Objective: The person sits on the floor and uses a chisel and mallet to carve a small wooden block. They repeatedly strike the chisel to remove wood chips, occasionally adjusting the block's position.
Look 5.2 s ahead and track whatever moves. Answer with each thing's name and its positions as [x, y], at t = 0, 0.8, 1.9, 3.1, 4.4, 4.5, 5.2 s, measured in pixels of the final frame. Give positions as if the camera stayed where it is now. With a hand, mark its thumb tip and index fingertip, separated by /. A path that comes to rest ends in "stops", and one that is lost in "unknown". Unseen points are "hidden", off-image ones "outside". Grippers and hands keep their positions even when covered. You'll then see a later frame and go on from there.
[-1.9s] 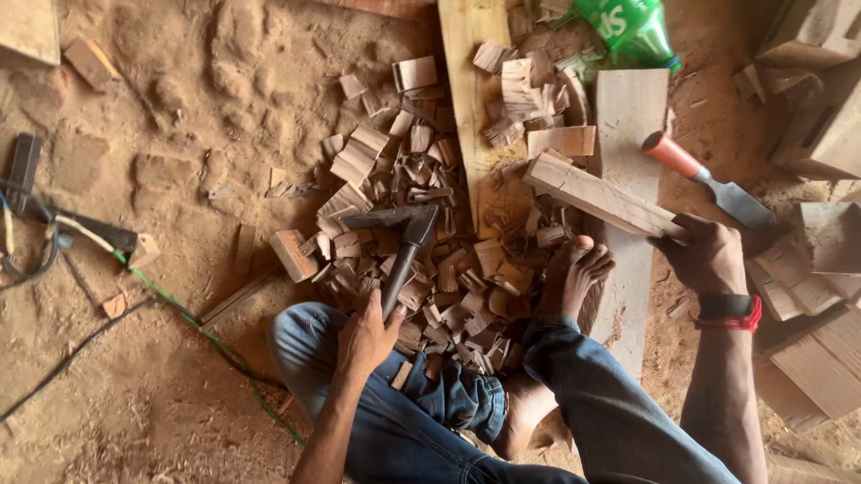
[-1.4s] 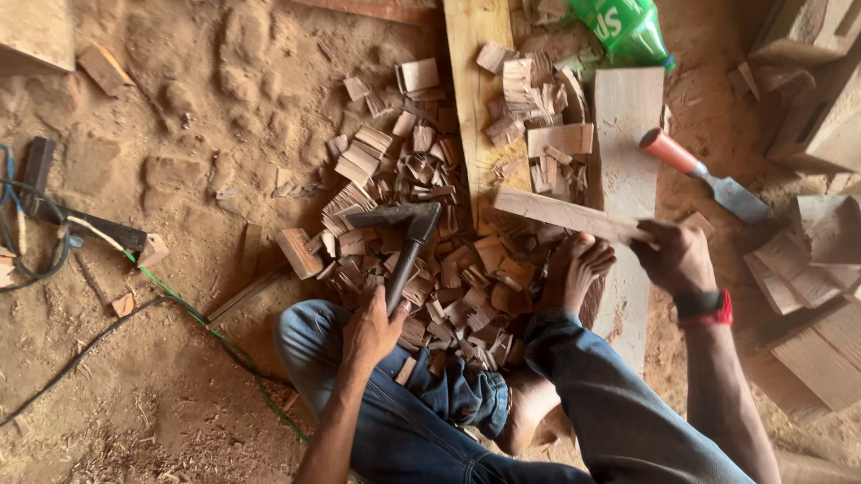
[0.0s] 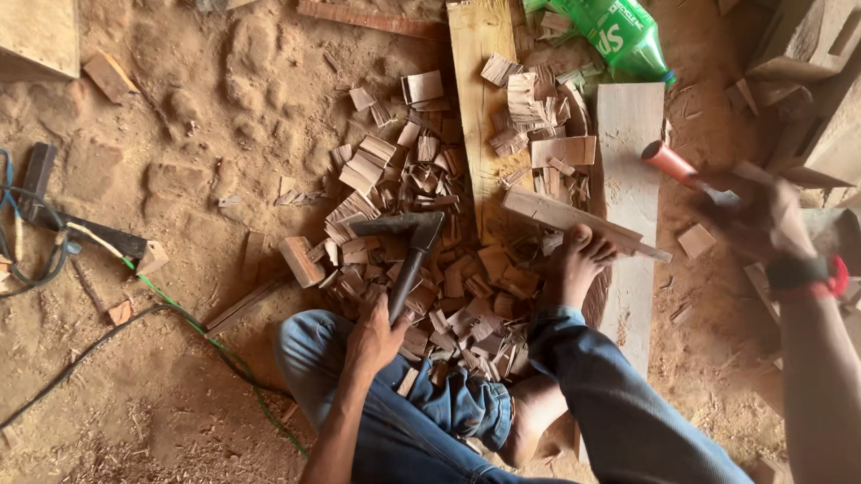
metal adze hammer with dark handle: [420, 241] [420, 238] [423, 233] [302, 132] [322, 246] [352, 237] [325, 225]
chisel with orange handle: [697, 180] [678, 124] [558, 154] [544, 173] [537, 188] [542, 185] [613, 133]
left hand: [410, 314]/[387, 299] [405, 289]/[409, 306] [437, 280]/[427, 279] [450, 224]/[432, 203] [445, 205]/[423, 226] [460, 205]/[438, 211] [433, 192]/[423, 214]
right hand: [684, 217]/[687, 194] [683, 137]/[689, 101] [521, 137]/[537, 133] [509, 183]/[525, 170] [509, 205]/[525, 188] [505, 205]/[525, 193] [580, 89]/[601, 106]

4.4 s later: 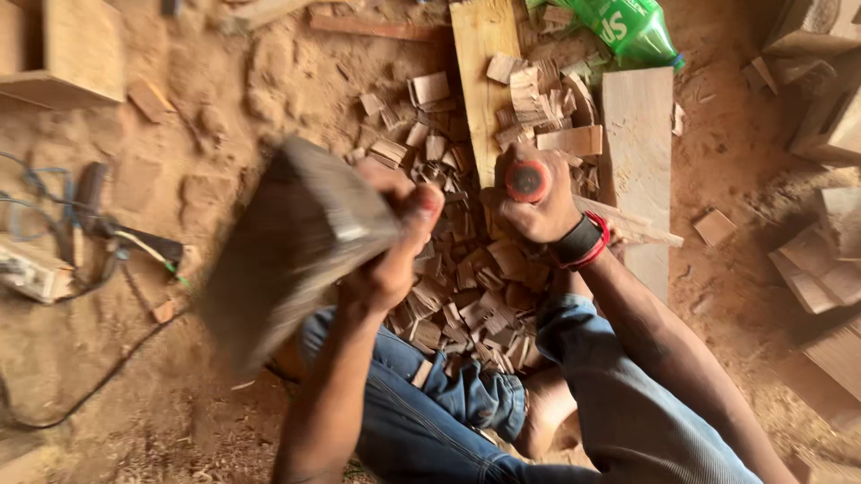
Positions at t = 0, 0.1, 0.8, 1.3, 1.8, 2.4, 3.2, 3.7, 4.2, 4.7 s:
metal adze hammer with dark handle: [316, 229] [347, 224] [324, 216] [329, 222] [91, 350] [441, 146] [238, 79] [437, 144] [465, 165] [473, 161]
chisel with orange handle: [526, 183] [529, 179] [585, 127] [555, 122] [559, 158] [549, 157] [551, 171] [530, 176] [535, 184] [534, 189]
left hand: [424, 191]/[408, 212] [443, 193]/[426, 201] [422, 184]/[415, 206] [427, 193]/[412, 209] [346, 256]/[301, 254] [472, 250]/[465, 222] [418, 231]/[404, 227] [446, 218]/[439, 206] [466, 216]/[455, 180] [462, 215]/[459, 190]
right hand: [501, 199]/[515, 184] [496, 199]/[515, 188] [554, 87]/[577, 102] [516, 103]/[534, 116] [513, 159]/[536, 162] [516, 192]/[539, 142] [507, 179]/[527, 180] [502, 192]/[513, 171] [506, 199]/[501, 187] [507, 195]/[525, 154]

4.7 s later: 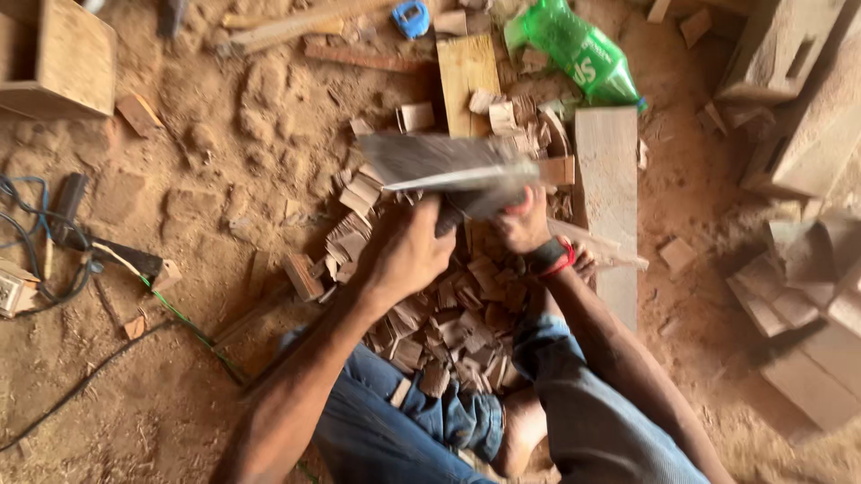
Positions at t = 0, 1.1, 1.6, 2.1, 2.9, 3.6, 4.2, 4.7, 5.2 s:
metal adze hammer with dark handle: [457, 175] [259, 261] [265, 227] [274, 201] [292, 186] [290, 190] stops
chisel with orange handle: [515, 204] [478, 215] [512, 193] stops
left hand: [447, 224]/[444, 201] [342, 227]/[331, 230] [350, 198]/[337, 196] [362, 175]/[355, 193] [383, 162]/[374, 174] [382, 165]/[374, 179] [377, 174]/[365, 175] [379, 173]/[372, 184] [381, 171]/[373, 181]
right hand: [490, 209]/[507, 171] [462, 222]/[470, 214] [475, 192]/[496, 193] stops

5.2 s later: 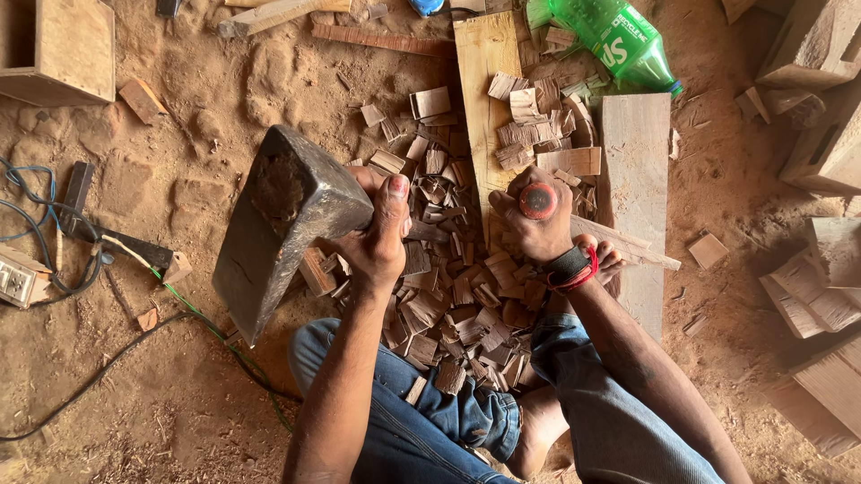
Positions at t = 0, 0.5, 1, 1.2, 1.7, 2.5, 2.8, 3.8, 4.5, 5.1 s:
metal adze hammer with dark handle: [299, 212] [299, 212] [299, 212] [299, 211] [298, 213] [299, 214] [292, 220] [301, 223] [312, 240] [314, 237]
chisel with orange handle: [537, 203] [536, 204] [536, 204] [536, 204] [536, 203] [537, 204] [554, 213] [563, 152] stops
left hand: [398, 185]/[389, 194] [398, 183]/[390, 199] [398, 183]/[390, 201] [399, 183]/[389, 201] [397, 184]/[390, 198] [397, 186]/[389, 199] [394, 189]/[379, 197] [400, 194]/[395, 204] [412, 201]/[406, 219] [413, 202]/[403, 211]
right hand: [496, 199]/[518, 202] [495, 200]/[517, 203] [496, 201]/[517, 203] [495, 200]/[517, 202] [494, 200]/[516, 203] [498, 201]/[518, 203] [537, 189]/[542, 189] [535, 131]/[545, 125] [542, 123]/[552, 119] [532, 137]/[545, 136]

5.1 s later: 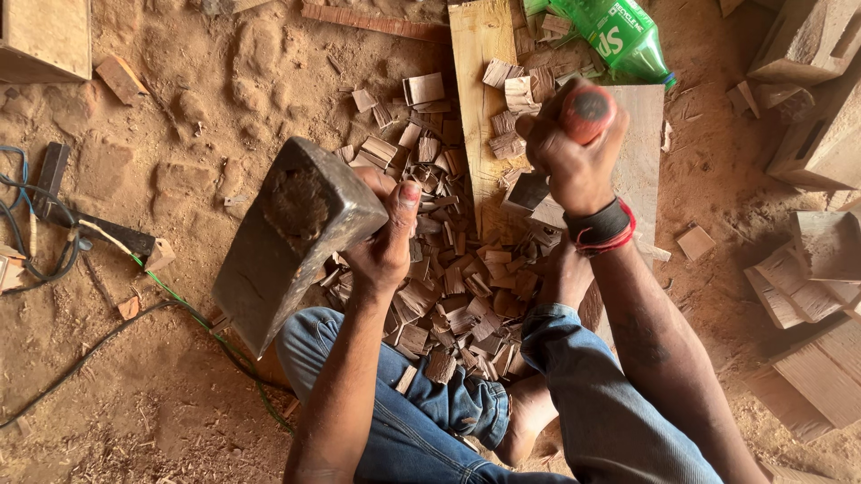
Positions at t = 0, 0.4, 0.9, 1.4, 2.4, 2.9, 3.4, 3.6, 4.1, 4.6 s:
metal adze hammer with dark handle: [307, 226] [169, 164] [435, 72] [457, 134] [484, 176] [477, 181] [478, 171] [460, 175] [321, 239] [307, 265]
chisel with orange handle: [565, 141] [558, 170] [551, 180] [550, 173] [552, 198] [549, 200] [540, 200] [538, 195] [546, 188] [545, 201]
left hand: [410, 191]/[399, 199] [423, 221]/[413, 228] [470, 226]/[467, 192] [492, 219]/[482, 200] [485, 217]/[481, 190] [462, 221]/[462, 204] [466, 220]/[461, 196] [473, 225]/[462, 207] [434, 204]/[412, 235] [416, 211]/[402, 236]
right hand: [533, 126]/[545, 125] [513, 175]/[533, 178] [512, 189]/[529, 178] [520, 195]/[544, 152] [519, 196]/[531, 167] [508, 199]/[509, 184] [514, 207]/[525, 179] [510, 212]/[526, 186] [520, 205]/[544, 166] [513, 211]/[529, 190]

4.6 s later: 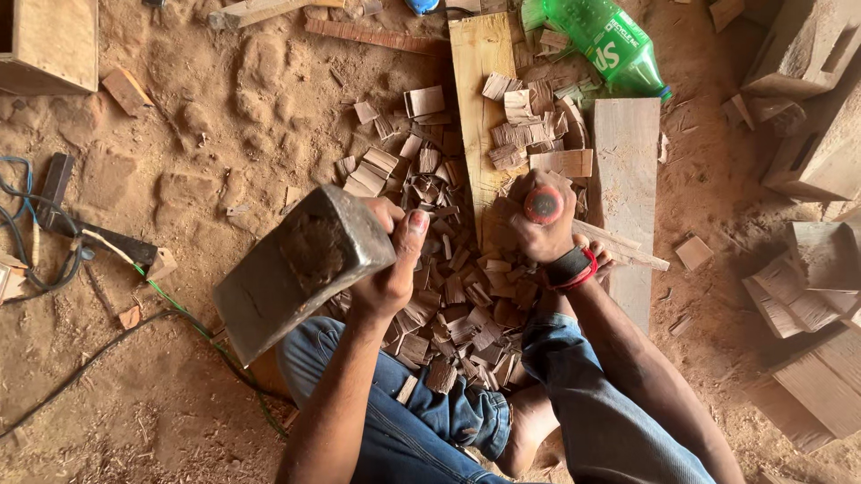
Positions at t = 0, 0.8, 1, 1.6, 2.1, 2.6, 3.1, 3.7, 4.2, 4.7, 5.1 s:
metal adze hammer with dark handle: [312, 266] [313, 272] [314, 270] [316, 267] [343, 284] [334, 283] [335, 282] [336, 283] [335, 262] [356, 289] [350, 298]
chisel with orange handle: [542, 207] [551, 204] [606, 170] [594, 186] [580, 200] [574, 203] [570, 205] [519, 235] [585, 208] stops
left hand: [417, 214]/[403, 239] [418, 219]/[407, 240] [422, 221]/[409, 245] [422, 220]/[411, 245] [445, 284]/[420, 257] [425, 301]/[411, 244] [427, 303]/[419, 251] [378, 284]/[412, 257] [432, 272]/[418, 251] [438, 307]/[431, 271] [342, 284]/[403, 280]
right hand: [511, 217]/[527, 196] [518, 188]/[534, 189] [597, 154]/[615, 160] [574, 167]/[592, 161] [546, 182]/[557, 186] [530, 186]/[546, 190] [527, 189]/[545, 194] [499, 218]/[509, 219] [549, 188]/[569, 197] stops

